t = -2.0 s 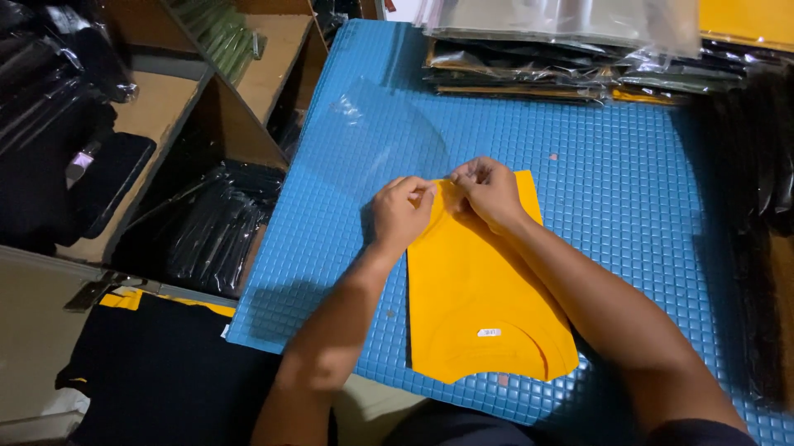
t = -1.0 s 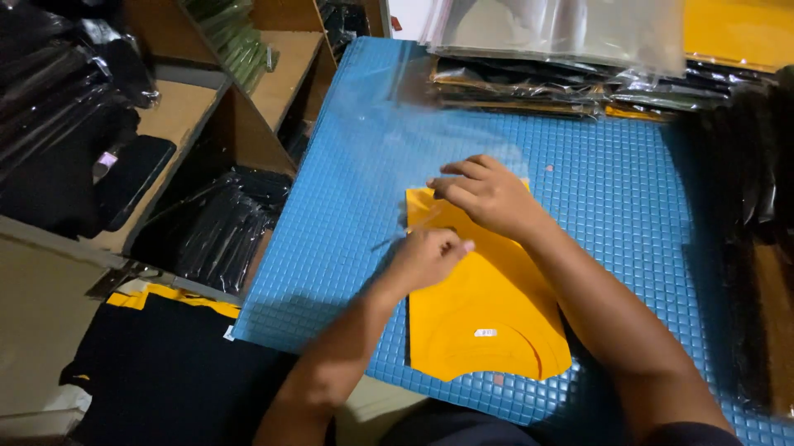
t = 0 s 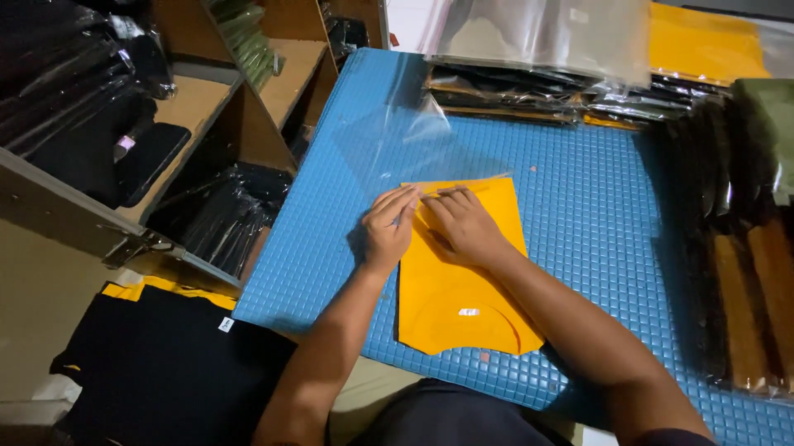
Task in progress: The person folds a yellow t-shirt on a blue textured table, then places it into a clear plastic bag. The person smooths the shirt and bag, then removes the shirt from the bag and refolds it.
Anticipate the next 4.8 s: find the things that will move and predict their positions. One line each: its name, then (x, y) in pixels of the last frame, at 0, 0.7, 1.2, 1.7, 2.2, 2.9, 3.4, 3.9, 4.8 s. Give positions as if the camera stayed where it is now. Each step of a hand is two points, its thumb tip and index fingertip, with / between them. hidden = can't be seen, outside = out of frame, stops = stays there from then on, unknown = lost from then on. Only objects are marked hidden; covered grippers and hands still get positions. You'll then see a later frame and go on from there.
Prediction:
clear plastic bag: (416, 159) (417, 173) (441, 199) (439, 205) (452, 209) (438, 204) (433, 222) (428, 223) (447, 228)
left hand: (413, 198)/(421, 187) (469, 252)/(475, 246) (384, 190)/(382, 205) (382, 188)/(386, 200) (387, 193)/(388, 209) (365, 181)/(380, 201) (337, 170)/(365, 175) (323, 173)/(329, 164) (322, 172)/(341, 163)
right hand: (427, 231)/(424, 200) (399, 201)/(395, 161) (398, 188)/(403, 151) (392, 204)/(392, 159) (409, 171)/(432, 141) (383, 204)/(384, 195) (386, 219)/(366, 206) (382, 227)/(362, 214) (365, 191)/(384, 157)

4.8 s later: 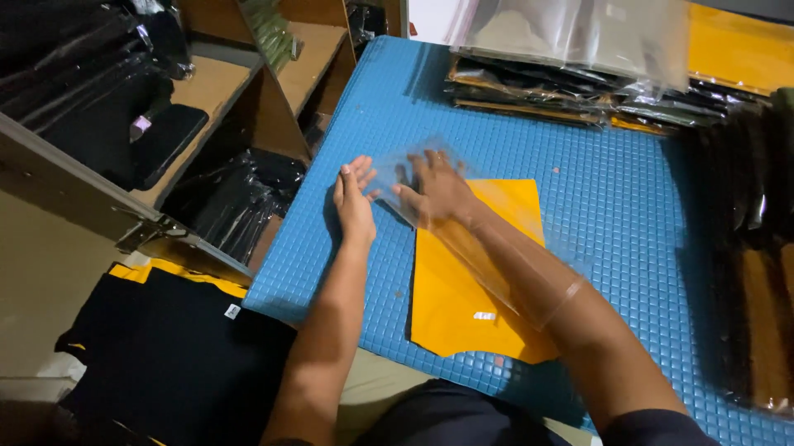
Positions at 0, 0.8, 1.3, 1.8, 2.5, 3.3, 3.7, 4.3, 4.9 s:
clear plastic bag: (469, 229) (471, 238) (471, 236) (445, 212) (444, 184) (400, 150) (403, 153) (417, 150) (420, 148)
left hand: (343, 166)/(362, 157) (375, 171)/(381, 183) (371, 172)/(380, 186) (345, 168)/(355, 185) (500, 259)/(473, 213) (381, 187)/(379, 189) (380, 197)/(376, 196) (407, 203)/(406, 200) (412, 204)/(415, 200)
right hand: (388, 187)/(407, 153) (400, 200)/(376, 175) (409, 205)/(374, 185) (417, 228)/(391, 190) (397, 186)/(424, 145) (473, 238)/(478, 217) (507, 250)/(551, 230) (515, 247)/(540, 221) (528, 258)/(527, 217)

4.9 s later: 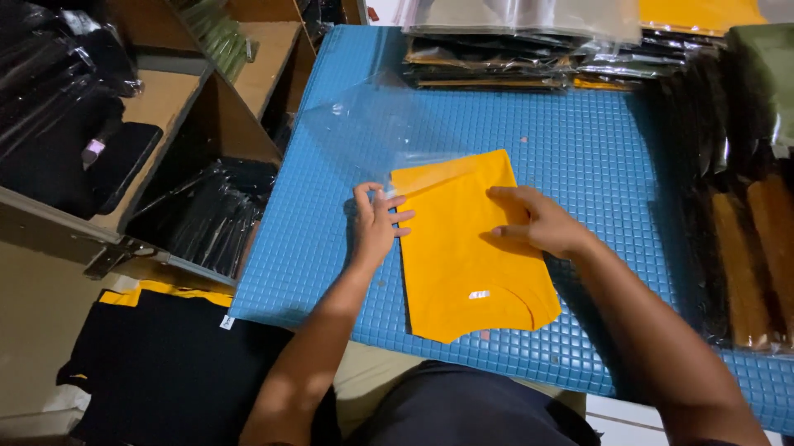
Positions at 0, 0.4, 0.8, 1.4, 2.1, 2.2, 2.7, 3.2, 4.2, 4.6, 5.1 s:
yellow t-shirt: (466, 245) (473, 245) (466, 245) (445, 246) (507, 230) (508, 227) (519, 227) (515, 223) (513, 231) (528, 229) (526, 234)
left hand: (378, 192)/(382, 188) (390, 190)/(393, 188) (387, 188)/(392, 183) (382, 190)/(378, 176) (398, 204)/(353, 173) (397, 213)/(361, 179) (465, 154)/(452, 170) (448, 158)/(451, 172) (452, 159)/(445, 172) (461, 163)/(470, 164) (455, 174)/(460, 171)
right hand: (497, 230)/(493, 190) (500, 258)/(504, 188) (481, 245)/(466, 184) (437, 250)/(420, 212) (501, 229)/(482, 215) (512, 231)/(485, 215) (509, 245)/(482, 221) (556, 286)/(557, 257) (524, 315)/(520, 285) (539, 310)/(536, 279) (480, 236)/(499, 199)

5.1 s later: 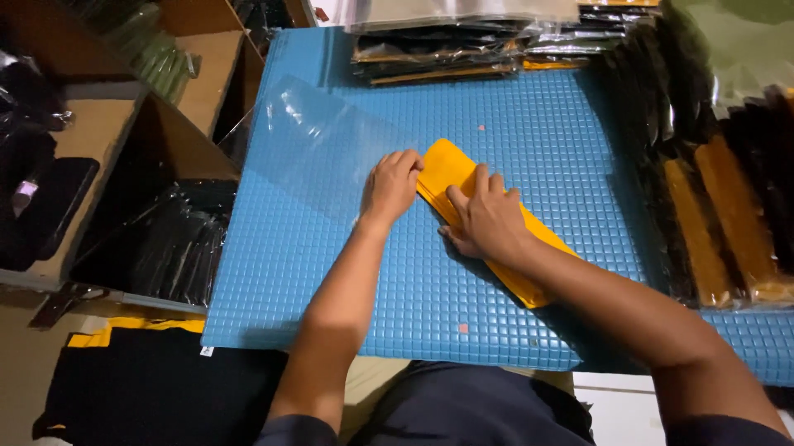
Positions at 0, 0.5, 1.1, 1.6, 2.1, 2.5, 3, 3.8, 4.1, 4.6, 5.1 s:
yellow t-shirt: (493, 223) (491, 222) (494, 229) (492, 228) (477, 232) (465, 225) (481, 222) (491, 192) (483, 198) (477, 200) (477, 201)
left hand: (415, 171)/(419, 169) (423, 170)/(414, 174) (421, 173)/(415, 182) (415, 176)/(413, 177) (419, 161)/(414, 169) (413, 152)/(393, 156) (395, 146)/(385, 150) (391, 171)/(384, 176) (394, 182)/(365, 158) (375, 166)/(369, 170) (368, 170)/(357, 173)
right hand: (446, 231)/(461, 193) (445, 224)/(464, 197) (444, 234)/(464, 200) (449, 220)/(435, 206) (471, 210)/(432, 178) (470, 225)/(440, 177) (477, 228)/(454, 168) (489, 187)/(486, 150) (480, 194)/(472, 159) (471, 203)/(461, 157) (475, 202)/(464, 156)

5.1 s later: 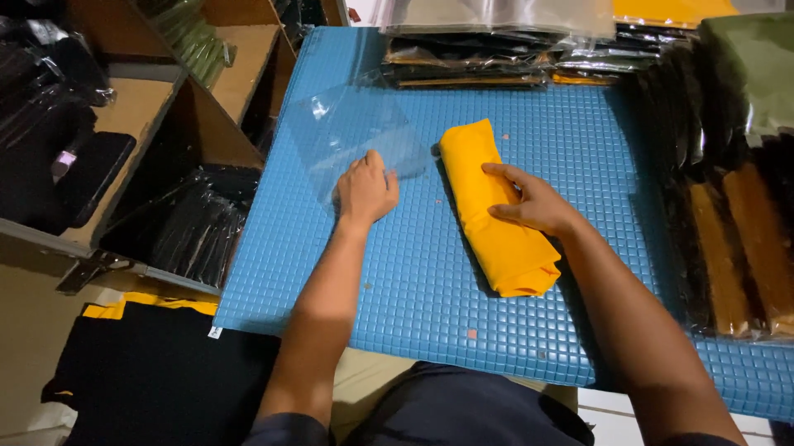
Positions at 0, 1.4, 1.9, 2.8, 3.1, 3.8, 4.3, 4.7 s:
yellow t-shirt: (498, 209) (498, 211) (508, 217) (457, 227) (466, 232) (443, 230) (433, 225) (426, 219)
clear plastic bag: (356, 142) (362, 141) (356, 143) (362, 135) (363, 136) (367, 139) (383, 150) (382, 151)
left hand: (391, 170)/(380, 173) (368, 175)/(375, 185) (375, 191)/(382, 158) (377, 172)/(383, 147) (371, 171)/(384, 153) (368, 173)/(394, 155) (396, 198)/(428, 183) (388, 223)/(439, 201)
right hand: (496, 210)/(488, 164) (497, 212)/(489, 167) (506, 212)/(495, 162) (457, 217)/(414, 189) (469, 223)/(428, 193) (439, 213)/(415, 176) (439, 210)/(428, 170) (429, 203)/(421, 176)

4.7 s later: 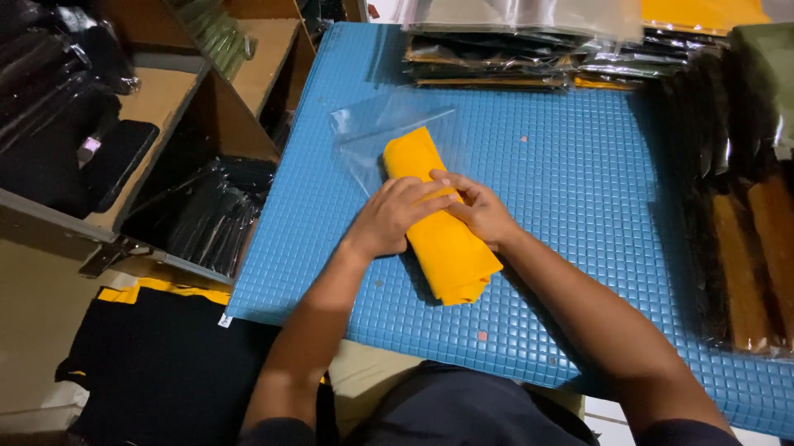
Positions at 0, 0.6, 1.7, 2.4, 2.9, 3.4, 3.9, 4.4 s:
yellow t-shirt: (438, 217) (438, 209) (448, 201) (444, 196) (442, 179) (434, 171) (415, 149) (430, 140)
clear plastic bag: (397, 146) (396, 153) (414, 161) (411, 161) (409, 162) (401, 158) (394, 153) (401, 157)
left hand: (400, 219)/(452, 199) (390, 207)/(385, 213) (423, 235)/(417, 241) (405, 214)/(388, 207) (396, 211)/(391, 200) (390, 206)/(384, 196) (389, 205)/(384, 194) (398, 208)/(393, 197)
right hand: (442, 201)/(435, 173) (441, 203)/(433, 169) (448, 187)/(448, 153) (444, 219)/(431, 178) (457, 217)/(440, 166) (462, 218)/(452, 163) (437, 187)/(452, 152) (475, 152)/(487, 150)

